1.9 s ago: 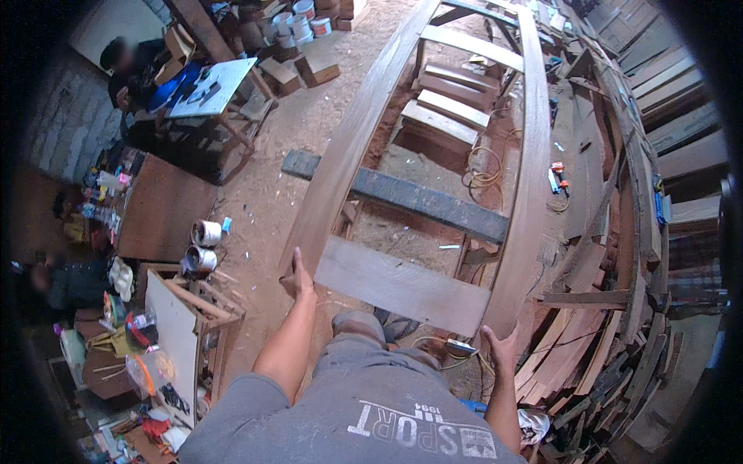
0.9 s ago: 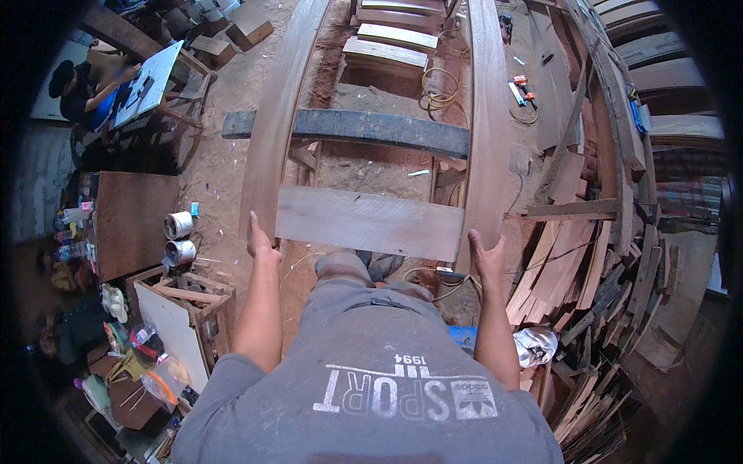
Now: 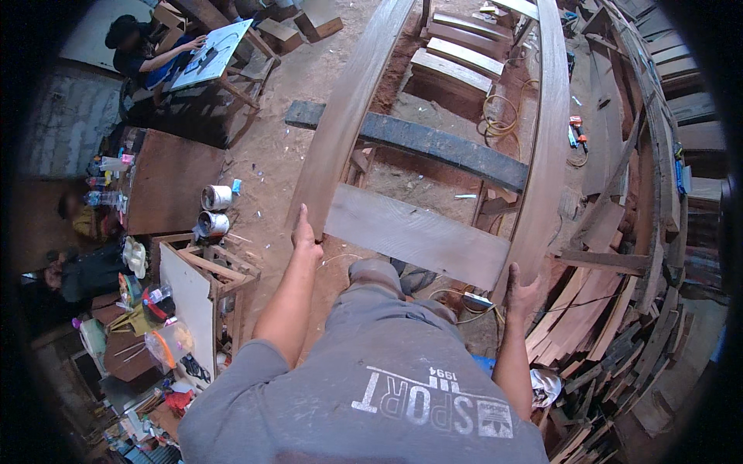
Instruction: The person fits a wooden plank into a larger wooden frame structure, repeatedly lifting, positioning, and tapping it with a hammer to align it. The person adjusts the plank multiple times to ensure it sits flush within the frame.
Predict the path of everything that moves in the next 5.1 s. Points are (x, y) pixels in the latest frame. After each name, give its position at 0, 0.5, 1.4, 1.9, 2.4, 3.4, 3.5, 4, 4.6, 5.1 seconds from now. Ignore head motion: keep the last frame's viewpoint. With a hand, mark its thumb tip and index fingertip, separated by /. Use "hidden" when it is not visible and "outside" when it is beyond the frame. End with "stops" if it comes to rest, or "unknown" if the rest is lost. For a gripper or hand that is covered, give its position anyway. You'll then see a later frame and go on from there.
left hand: (303, 203)/(311, 211) (304, 204)/(315, 210) (302, 205)/(313, 212) (303, 205)/(315, 213) (305, 205)/(315, 214) (314, 207)/(318, 217) (315, 207)/(318, 218) (319, 209)/(311, 222) (306, 201)/(308, 225) (305, 201)/(306, 222)

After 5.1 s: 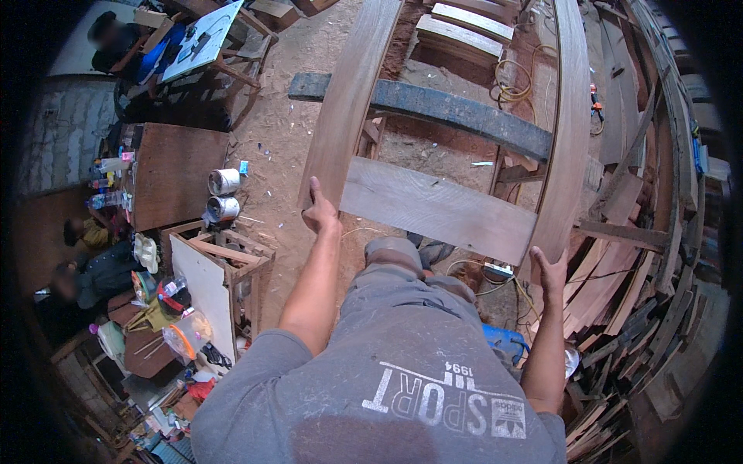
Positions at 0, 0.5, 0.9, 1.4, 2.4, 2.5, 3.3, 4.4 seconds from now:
left hand: (316, 177)/(319, 198) (316, 176)/(320, 200) (316, 176)/(322, 201) (316, 177)/(321, 205) (310, 179)/(318, 194) (310, 180)/(318, 195) (308, 180)/(317, 198) (331, 167)/(303, 167)
right hand: (534, 250)/(562, 244) (534, 248)/(562, 243) (533, 248)/(560, 242) (535, 248)/(556, 240) (565, 235)/(566, 239) stops

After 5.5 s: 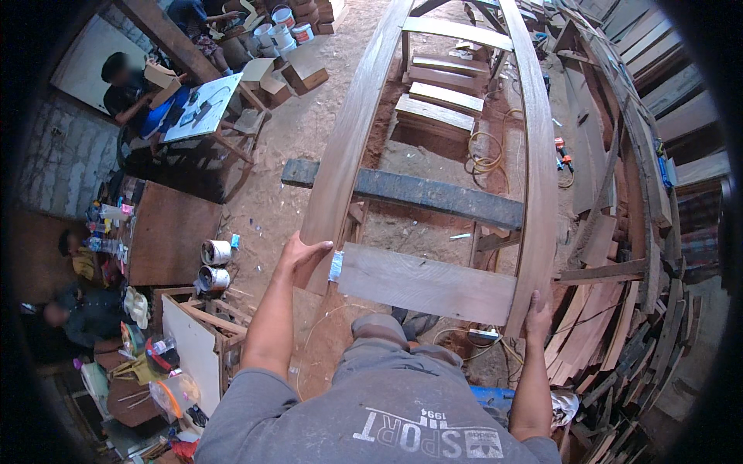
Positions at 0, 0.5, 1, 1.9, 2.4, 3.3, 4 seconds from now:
right hand: (538, 291)/(540, 293) (536, 291)/(543, 293) (536, 291)/(541, 295) (537, 292)/(543, 297) (537, 294)/(546, 295) (536, 295)/(542, 301) (519, 309)/(535, 299)

